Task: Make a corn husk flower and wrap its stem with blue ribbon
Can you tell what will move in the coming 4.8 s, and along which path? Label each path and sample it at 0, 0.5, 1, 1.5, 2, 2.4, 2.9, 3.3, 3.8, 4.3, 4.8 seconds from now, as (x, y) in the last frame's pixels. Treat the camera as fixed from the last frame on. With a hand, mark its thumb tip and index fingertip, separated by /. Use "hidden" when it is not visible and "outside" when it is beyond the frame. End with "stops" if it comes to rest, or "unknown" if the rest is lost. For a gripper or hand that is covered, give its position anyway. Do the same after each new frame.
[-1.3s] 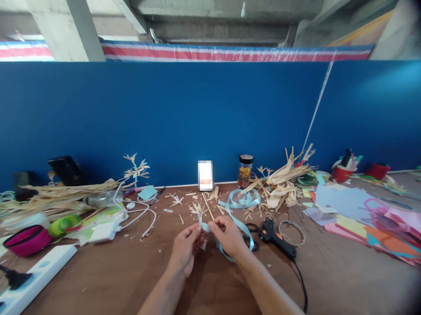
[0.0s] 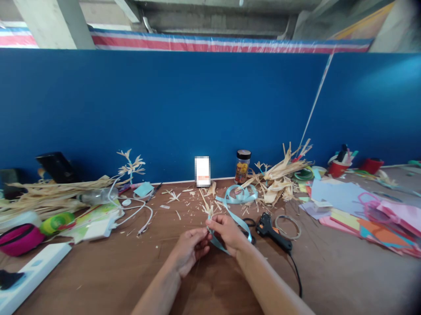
corn husk flower on wire stem: (210, 216) (206, 214) (207, 215) (206, 213) (207, 213) (208, 214) (208, 215) (206, 215) (208, 221) (219, 222) (205, 213)
light blue ribbon: (234, 214) (234, 214) (234, 215) (233, 215) (234, 215) (234, 215) (233, 218) (230, 218) (212, 218) (218, 175) (198, 216)
left hand: (208, 230)/(209, 232) (207, 229)/(207, 230) (205, 228)/(205, 228) (202, 228)/(204, 224) (201, 228)/(205, 222) (201, 229)/(206, 229) (200, 228)/(203, 230) (197, 230)/(202, 228) (198, 231)/(203, 233) (208, 236)/(209, 241) (204, 230)/(202, 233)
right hand: (208, 220)/(210, 226) (206, 223)/(206, 223) (205, 228)/(206, 230) (205, 227)/(203, 229) (206, 226)/(202, 227) (204, 226)/(201, 227) (201, 229)/(201, 226) (199, 248)/(204, 250) (211, 219)/(204, 213) (212, 165)/(208, 157) (213, 206)/(213, 209)

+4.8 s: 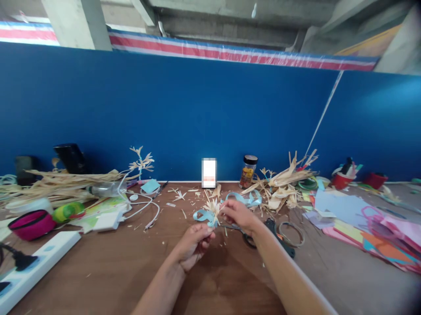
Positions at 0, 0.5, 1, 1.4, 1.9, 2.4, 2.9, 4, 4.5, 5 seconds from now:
left hand: (213, 229)/(210, 231) (214, 232)/(213, 231) (212, 228)/(211, 228) (211, 223)/(211, 228) (208, 224)/(209, 219) (208, 225)/(209, 222) stops
right hand: (222, 207)/(221, 209) (213, 223)/(206, 215) (212, 222)/(211, 224) (212, 223)/(212, 224) (212, 221)/(211, 227) (212, 224)/(211, 229) (212, 224)/(210, 226) (213, 217)/(212, 224) stops

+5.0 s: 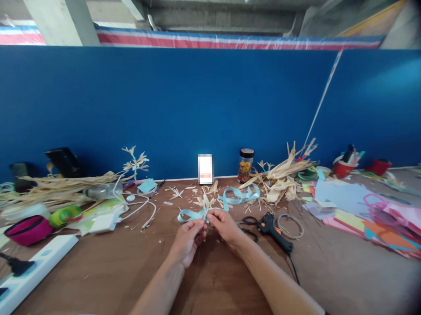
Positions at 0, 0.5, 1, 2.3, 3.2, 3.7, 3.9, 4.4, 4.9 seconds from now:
light blue ribbon: (197, 214) (198, 214) (199, 214) (199, 212) (206, 211) (210, 214) (206, 213) (199, 211) (199, 212)
right hand: (208, 215)/(205, 220) (207, 220)/(207, 223) (207, 217)/(208, 224) (208, 221)/(207, 224) (215, 214)/(213, 215) (210, 219)/(207, 212) (211, 219)/(209, 218) (207, 220)/(207, 220) (208, 220)/(206, 221)

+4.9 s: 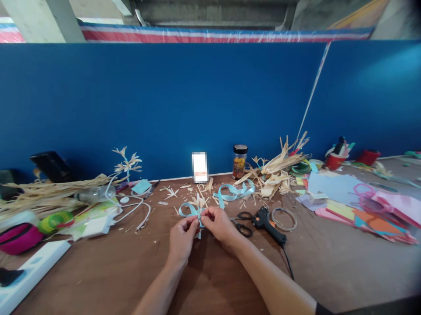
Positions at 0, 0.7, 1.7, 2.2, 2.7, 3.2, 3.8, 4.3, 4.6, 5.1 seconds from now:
light blue ribbon: (193, 210) (192, 211) (192, 213) (205, 224) (206, 230) (207, 233) (206, 237) (208, 237) (209, 239) (213, 231)
left hand: (199, 220)/(200, 217) (201, 221)/(202, 216) (201, 220)/(203, 221) (200, 220)/(201, 221) (202, 221)/(204, 223) (200, 223)/(202, 224) (201, 223)/(202, 227) (204, 223)/(205, 224) (203, 225)/(202, 228) (203, 222)/(204, 222)

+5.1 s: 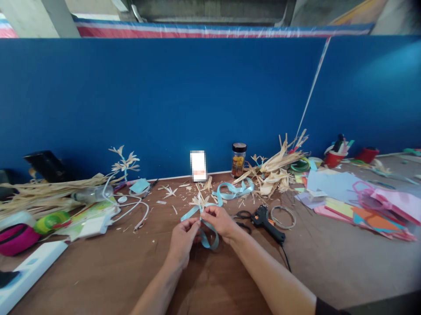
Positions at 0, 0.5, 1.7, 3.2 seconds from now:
corn husk flower on wire stem: (201, 205) (203, 205) (199, 207) (188, 214)
light blue ribbon: (212, 230) (210, 228) (206, 230) (203, 235)
left hand: (201, 221)/(202, 221) (200, 223)/(200, 227) (199, 222)/(200, 217) (196, 223)/(193, 225)
right hand: (200, 214)/(204, 218) (202, 212)/(205, 217) (200, 217)/(201, 222) (202, 223)/(203, 227)

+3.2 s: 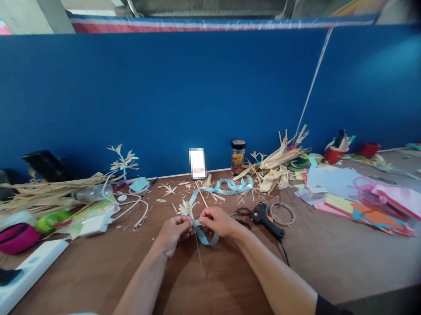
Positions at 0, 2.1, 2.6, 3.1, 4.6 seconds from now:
corn husk flower on wire stem: (187, 212) (177, 198) (177, 203) stops
light blue ribbon: (202, 233) (201, 209) (201, 213) stops
black hot glue gun: (265, 219) (265, 219) (265, 219) (265, 219) (245, 189)
left hand: (195, 221)/(192, 222) (185, 208)/(184, 207) (187, 212)/(186, 211) stops

